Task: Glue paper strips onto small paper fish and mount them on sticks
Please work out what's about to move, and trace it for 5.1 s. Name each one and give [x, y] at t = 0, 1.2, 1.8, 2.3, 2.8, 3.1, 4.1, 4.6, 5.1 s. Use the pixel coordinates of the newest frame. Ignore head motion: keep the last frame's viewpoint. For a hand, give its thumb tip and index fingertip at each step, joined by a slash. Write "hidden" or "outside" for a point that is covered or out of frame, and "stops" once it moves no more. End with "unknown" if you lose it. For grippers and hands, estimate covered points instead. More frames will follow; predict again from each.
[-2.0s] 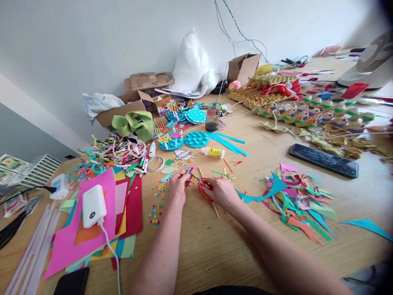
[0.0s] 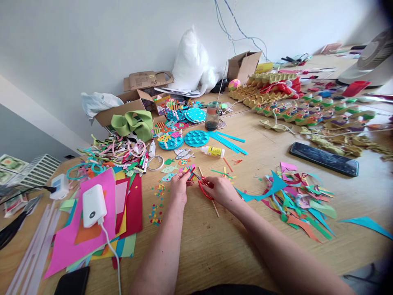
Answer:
red-handled scissors: [203, 184] [203, 184] [203, 184] [203, 184] [203, 184] [203, 184] [203, 183] [207, 177] [211, 177]
small paper fish with colored stripes: [189, 173] [190, 175] [191, 175] [191, 174] [191, 175] [191, 175] [192, 175] [193, 177] [200, 181]
left hand: [192, 173]/[191, 174] [192, 171]/[190, 174] [191, 172]/[190, 175] [191, 171]/[190, 175] [192, 172]/[191, 176] [192, 172]/[191, 176] [191, 173]/[191, 176] [193, 172]/[192, 175] [204, 179]/[202, 183]
right hand: [202, 184]/[205, 189] [202, 183]/[206, 189] [202, 183]/[206, 188] [202, 183]/[205, 187] [202, 183]/[204, 186] [203, 183]/[205, 187] [202, 182]/[206, 189] [201, 179]/[207, 182] [201, 181]/[206, 178]

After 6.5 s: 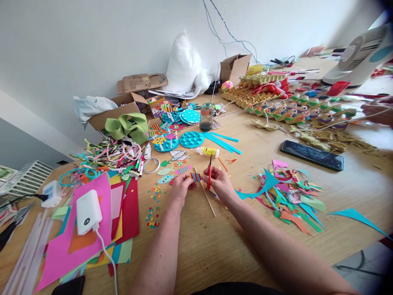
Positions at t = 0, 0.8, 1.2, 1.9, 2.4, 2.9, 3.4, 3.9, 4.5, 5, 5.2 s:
red-handled scissors: [209, 175] [200, 183] stops
small paper fish with colored stripes: [196, 177] [184, 173] stops
left hand: [194, 179]/[194, 179] [190, 174]/[188, 174] stops
right hand: [200, 175]/[205, 173] [194, 182]/[204, 188] [193, 185]/[204, 190] [194, 185]/[203, 190] stops

